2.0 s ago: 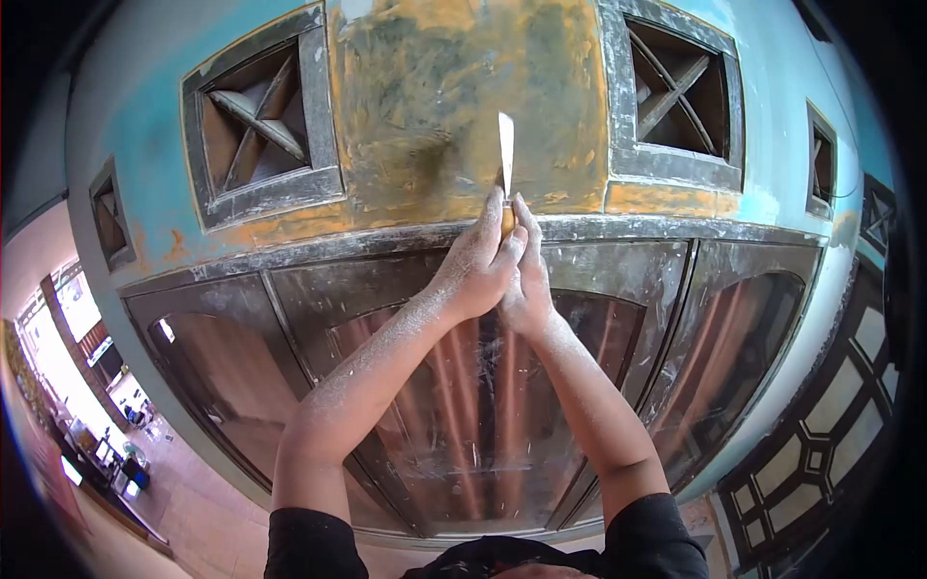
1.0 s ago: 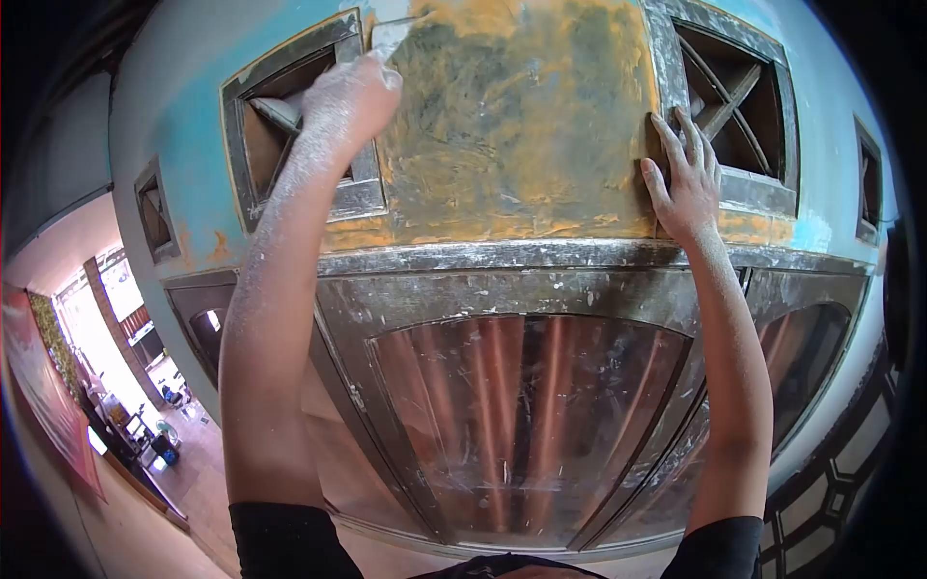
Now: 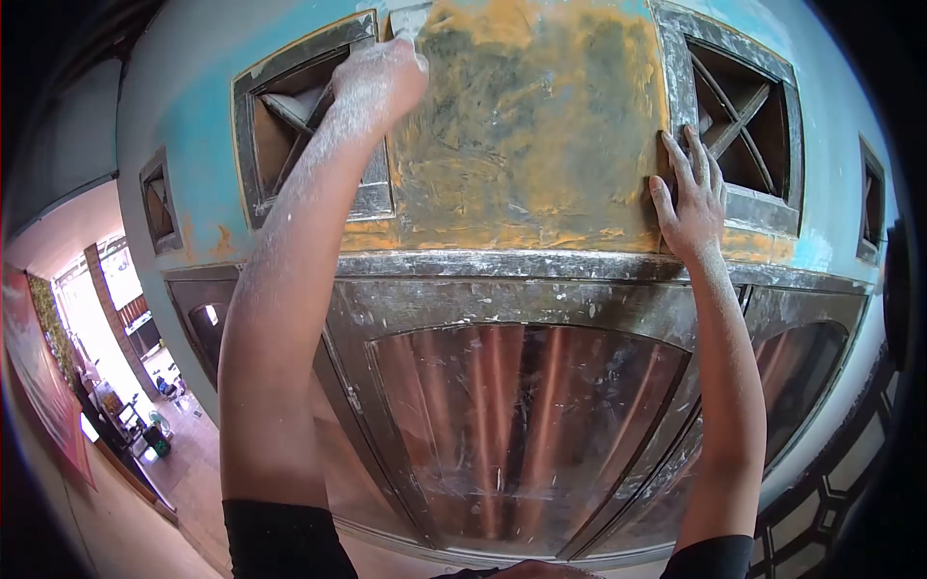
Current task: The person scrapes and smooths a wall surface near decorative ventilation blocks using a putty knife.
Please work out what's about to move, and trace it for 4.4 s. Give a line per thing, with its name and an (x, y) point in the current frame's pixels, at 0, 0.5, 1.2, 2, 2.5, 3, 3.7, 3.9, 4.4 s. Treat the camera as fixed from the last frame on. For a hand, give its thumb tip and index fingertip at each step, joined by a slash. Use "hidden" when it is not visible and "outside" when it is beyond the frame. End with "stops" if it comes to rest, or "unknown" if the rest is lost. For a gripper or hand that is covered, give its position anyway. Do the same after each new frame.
putty knife with yellow handle: (404, 36) (406, 19) (456, 45) (636, 51) (649, 9) outside (635, 40) (634, 35) (632, 25)
left hand: (410, 60)/(395, 56) (404, 40)/(393, 35) (465, 91)/(449, 49) (472, 113)/(475, 67) (464, 44)/(463, 2) (462, 41)/outside unknown
right hand: (656, 176)/(665, 133) (657, 177)/(666, 133) (641, 185)/(667, 142) (646, 83)/(642, 53) (658, 29)/(659, 8) outside/(657, 1) (637, 68)/(646, 56) (634, 62)/(644, 49) (630, 54)/(642, 42)

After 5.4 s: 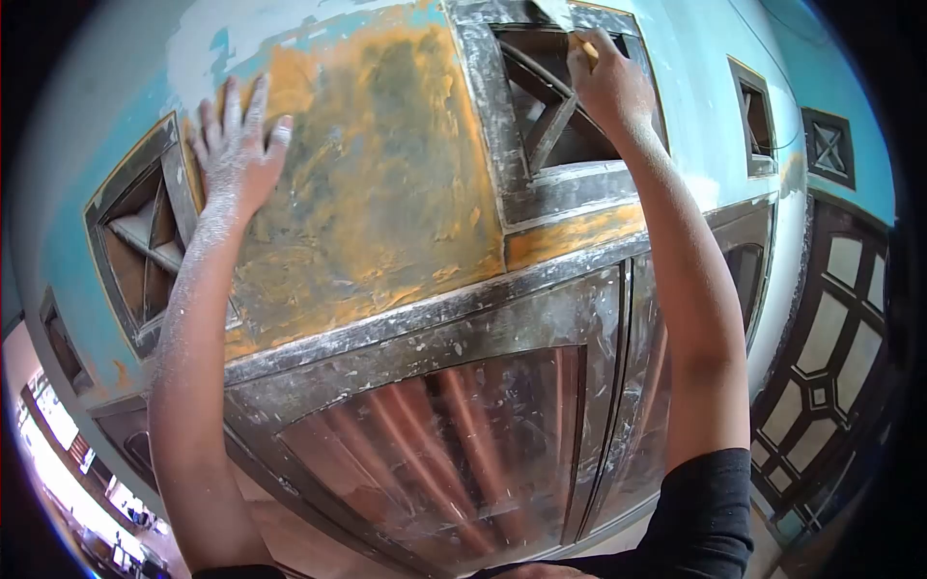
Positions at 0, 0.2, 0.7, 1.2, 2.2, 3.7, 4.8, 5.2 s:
putty knife with yellow handle: (568, 28) (612, 19) (643, 15) (630, 2) outside outside (432, 205) (379, 266)
left hand: (280, 117)/(266, 72) (386, 89)/(376, 35) (420, 62)/(416, 13) (411, 51)/(419, 11) unknown
right hand: (574, 48)/(581, 37) (607, 33)/(611, 27) (642, 26)/(646, 23) (631, 7)/(636, 7) outside outside (434, 247)/(440, 214) (389, 313)/(395, 276)

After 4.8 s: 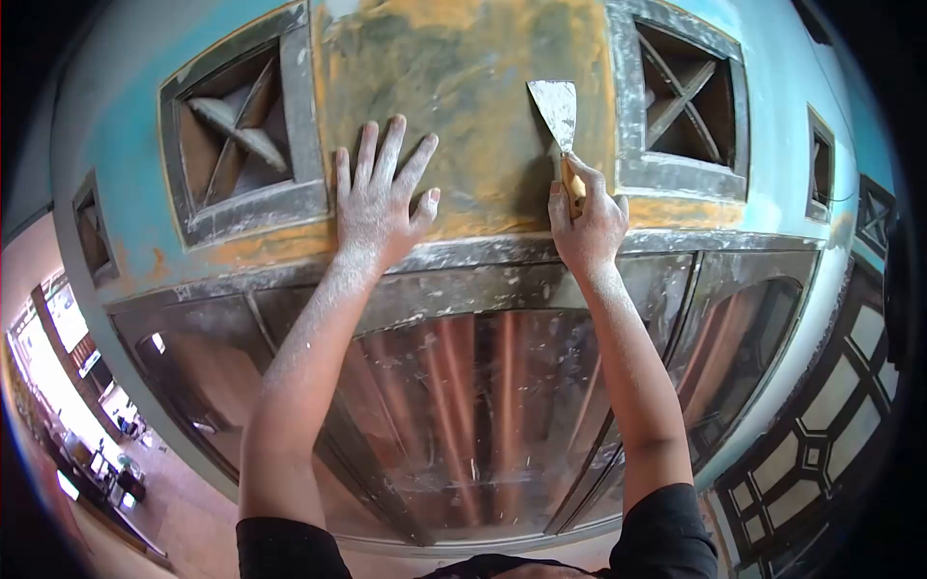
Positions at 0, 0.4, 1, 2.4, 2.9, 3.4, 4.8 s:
putty knife with yellow handle: (565, 148) (502, 189) (344, 87) (456, 2) (334, 10) (340, 30) (345, 47)
left hand: (429, 190)/(432, 134) (443, 244)/(424, 191) (353, 133)/(338, 74) (451, 10)/outside (325, 24)/outside (343, 64)/(328, 36) (362, 74)/(337, 56)
right hand: (557, 186)/(572, 157) (499, 237)/(516, 202) (521, 113)/(516, 69) (533, 89)/(541, 47) (534, 90)/(541, 48) stops

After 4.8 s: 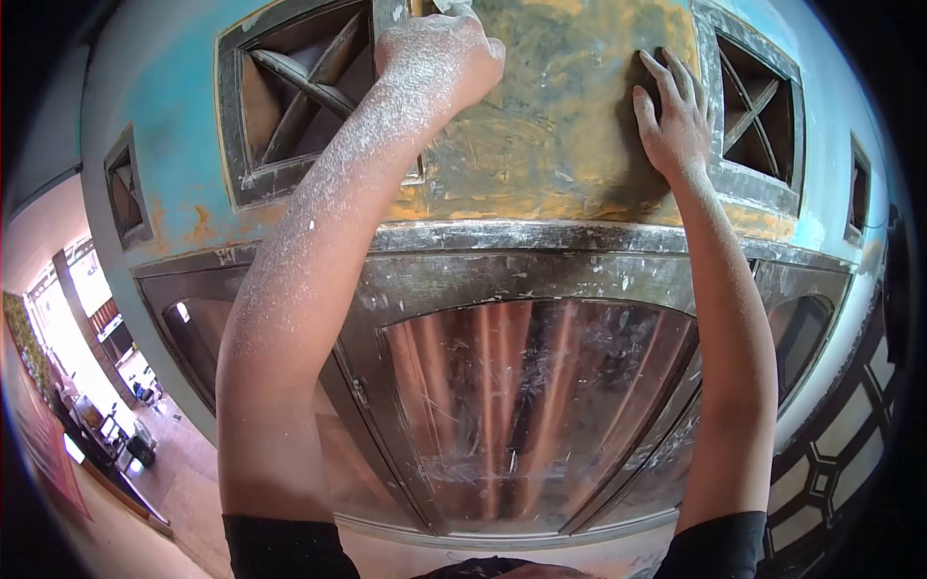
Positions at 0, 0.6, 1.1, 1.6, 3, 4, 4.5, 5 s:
putty knife with yellow handle: (456, 9) (455, 7) (448, 44) (450, 193) (650, 29) (657, 15) (660, 8) (657, 4)
left hand: (476, 38)/(442, 18) (475, 34)/(443, 18) (462, 75)/(442, 43) (456, 245)/(442, 184) (495, 112)/(499, 61) unknown
right hand: (638, 88)/(645, 51) (640, 92)/(647, 55) (641, 95)/(648, 58) (642, 108)/(650, 69) (643, 30)/(644, 24) outside (670, 25)/(671, 19) (672, 22)/(671, 15)

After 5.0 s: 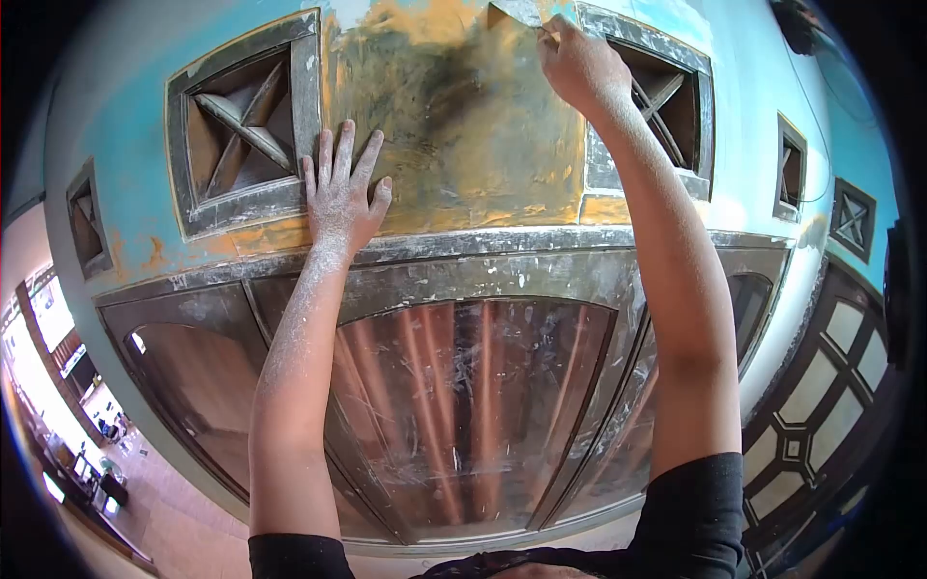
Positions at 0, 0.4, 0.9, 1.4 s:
putty knife with yellow handle: (536, 25) (603, 61) (591, 86) (567, 40)
left hand: (380, 181)/(377, 131) (377, 192)/(372, 142) (399, 111)/(392, 61) (417, 54)/(406, 5)
right hand: (547, 39)/(552, 32) (602, 77)/(609, 68) (596, 119)/(602, 93) (570, 65)/(576, 48)

